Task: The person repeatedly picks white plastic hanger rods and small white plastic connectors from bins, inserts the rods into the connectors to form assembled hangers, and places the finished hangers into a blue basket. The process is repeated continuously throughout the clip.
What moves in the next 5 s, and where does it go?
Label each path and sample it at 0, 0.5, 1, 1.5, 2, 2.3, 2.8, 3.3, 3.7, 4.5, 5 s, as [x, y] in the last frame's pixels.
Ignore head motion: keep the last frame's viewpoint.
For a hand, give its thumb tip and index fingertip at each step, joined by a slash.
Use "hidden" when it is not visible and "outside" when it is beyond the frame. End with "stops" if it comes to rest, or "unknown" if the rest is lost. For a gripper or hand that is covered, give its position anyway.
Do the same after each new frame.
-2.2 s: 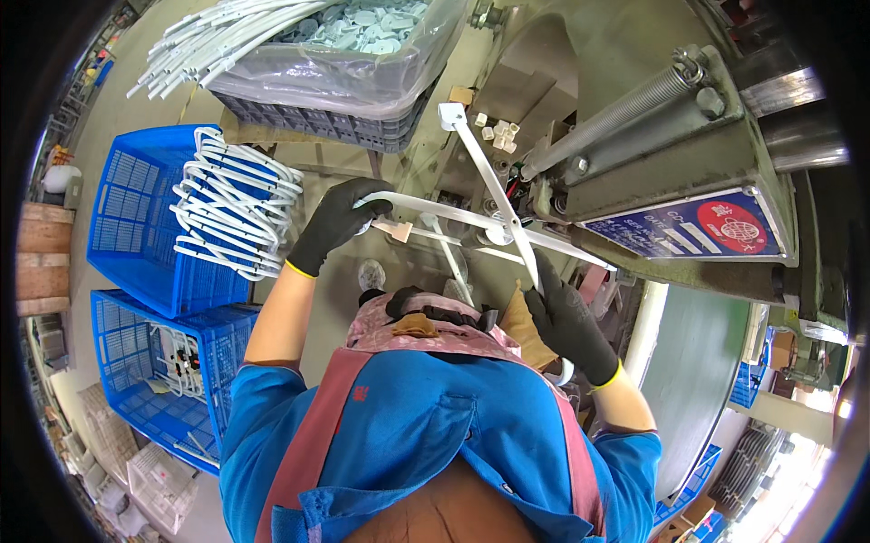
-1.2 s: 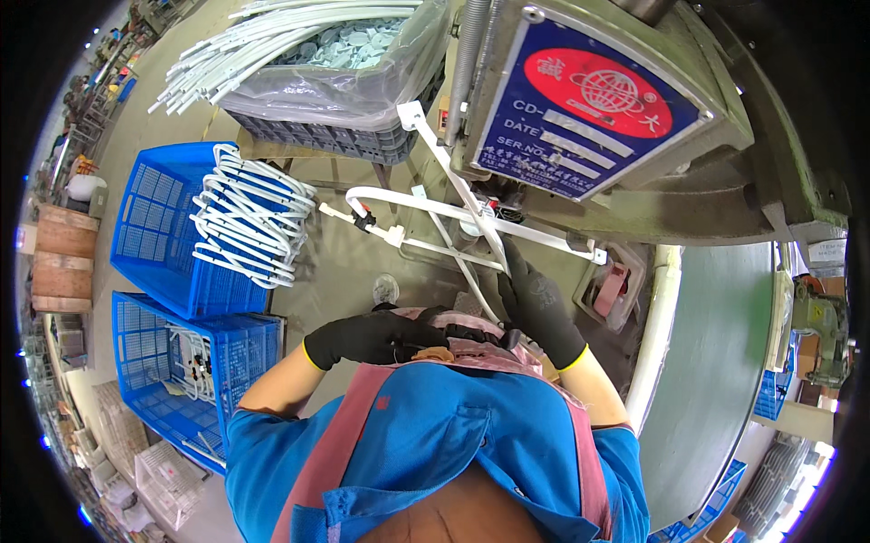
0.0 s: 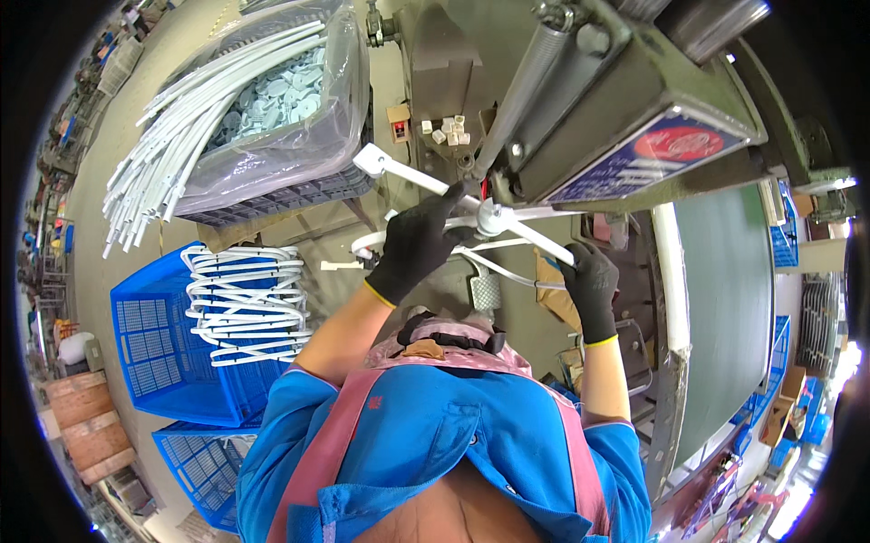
white folding tube frame with round hub: [487, 221] [485, 225] [491, 225] [435, 295] [401, 323] [390, 319] [385, 317] [373, 298] [373, 298] [373, 298] [380, 275]
curved white rod: hidden hidden hidden hidden hidden hidden hidden hidden [168, 85] [266, 250] [410, 249]
left hand: [463, 237]/[457, 188] [463, 231]/[465, 186] [469, 224]/[465, 173] [420, 302]/[399, 274] [391, 341]/[365, 325] [380, 341]/[356, 322] [331, 312]/[325, 279] [229, 115]/[219, 101] [164, 112]/[161, 101] [324, 253]/[316, 230] [255, 275]/[265, 261]
right hand: [561, 261]/[567, 252] [563, 256]/[569, 251] [576, 249]/[585, 243] [583, 200]/[568, 212] [497, 202]/[491, 197] [497, 203]/[494, 207] [512, 209]/[501, 218] [561, 266]/[554, 260] [516, 261]/[513, 249] [435, 284]/[428, 255] [556, 281]/[560, 267]

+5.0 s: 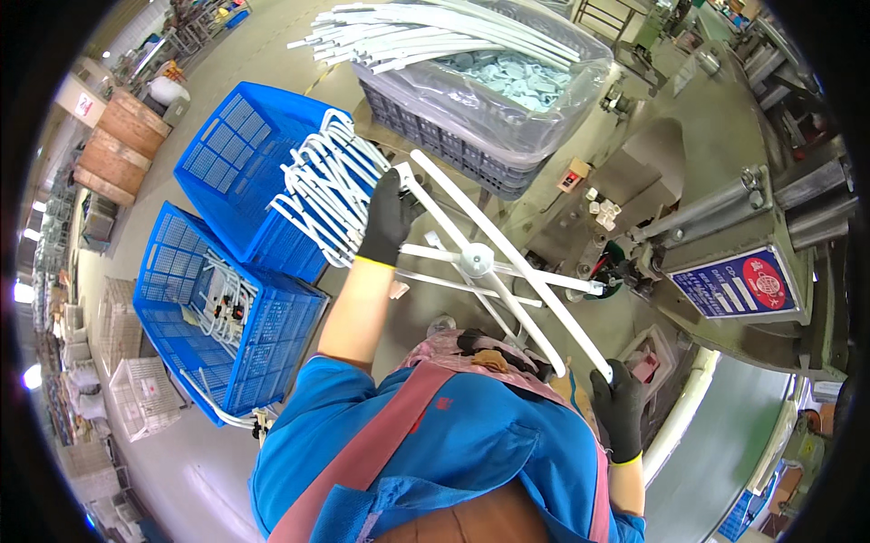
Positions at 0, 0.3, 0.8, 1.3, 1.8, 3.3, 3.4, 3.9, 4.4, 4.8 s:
white folding tube frame with round hub: [476, 259] [477, 260] [470, 275] [465, 277] [461, 287] [476, 250] [477, 247] [517, 306] [504, 301] [508, 333]
curved white rod: [517, 261] [517, 265] [496, 251] [517, 240] [512, 245] [502, 247] [507, 241] [523, 299] [509, 300] [511, 338]
left hand: [392, 172]/[406, 171] [392, 168]/[407, 163] [390, 178]/[404, 183] [489, 233]/[497, 215] [488, 236]/[494, 223] [425, 237]/[463, 209] [422, 236]/[461, 206] [476, 241]/[482, 225] [434, 200]/[433, 195] [506, 88]/[501, 84]
right hand: [593, 372]/[603, 366] [598, 373]/[608, 366] [572, 327]/[581, 310] [587, 302]/[597, 285] [577, 310]/[586, 283] [593, 301]/[594, 297] [602, 303]/[599, 296] [607, 364]/[614, 343] [569, 398]/[573, 391] [537, 406]/[551, 397]

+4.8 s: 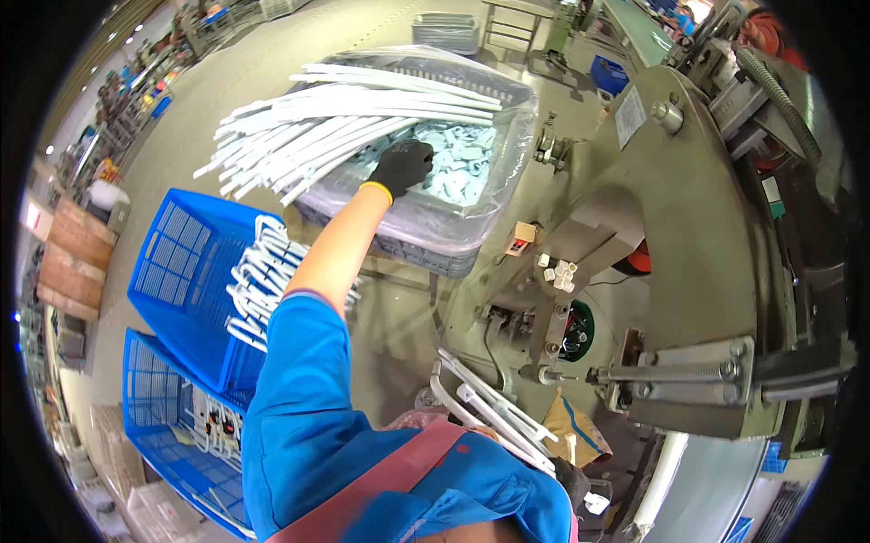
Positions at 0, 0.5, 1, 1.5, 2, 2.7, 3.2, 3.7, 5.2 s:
white folding tube frame with round hub: [492, 410] [482, 413] [492, 405] [512, 413] [551, 413] [514, 385] [513, 372] [524, 379] [554, 387]
curved white rod: [496, 418] [484, 421] [493, 413] [514, 417] [546, 421] [503, 369] [504, 358] [518, 363] [544, 358]
small round white plastic connector: hidden hidden hidden [568, 363] [576, 380] [567, 378] stops
left hand: [430, 168]/[424, 163] [429, 151]/[428, 152] [446, 159]/[447, 153] [559, 374]/[569, 342] [563, 381]/[578, 355] [438, 361]/[435, 362] [446, 354]/[441, 352] [446, 354]/[437, 350] [572, 377]/[552, 341]
right hand: [539, 472]/[550, 460] [527, 483]/[537, 471] [534, 480]/[544, 464] [561, 456]/[566, 435] [590, 435]/[591, 409] [588, 384]/[582, 365] [586, 367]/[584, 351] [583, 373]/[581, 340] [570, 387]/[583, 363]

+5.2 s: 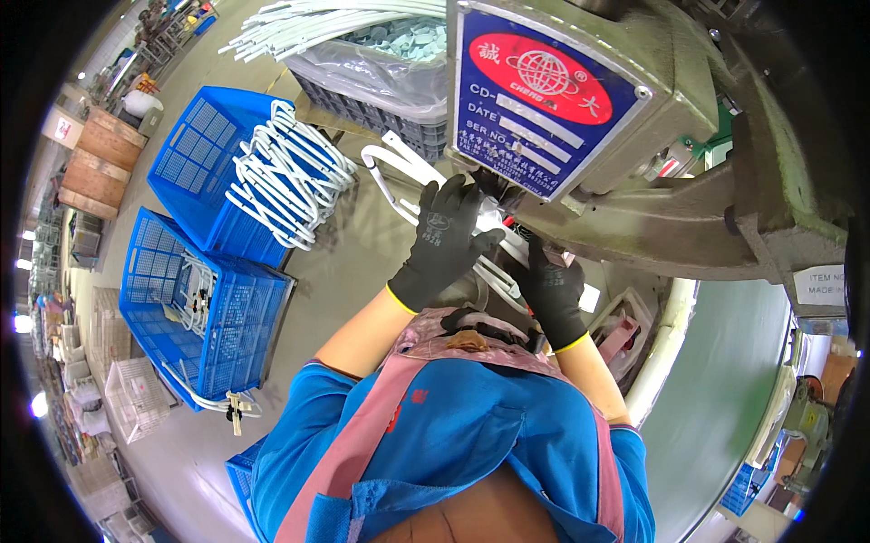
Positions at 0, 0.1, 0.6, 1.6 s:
white folding tube frame with round hub: [484, 247] [488, 246] [459, 227] [458, 227]
left hand: [500, 233]/[481, 187] [509, 234]/[498, 180] [412, 144]/[404, 119] [414, 136]/[416, 146]
right hand: [508, 260]/[527, 238] [504, 271]/[527, 235] [515, 268]/[540, 238] [519, 266]/[545, 262]

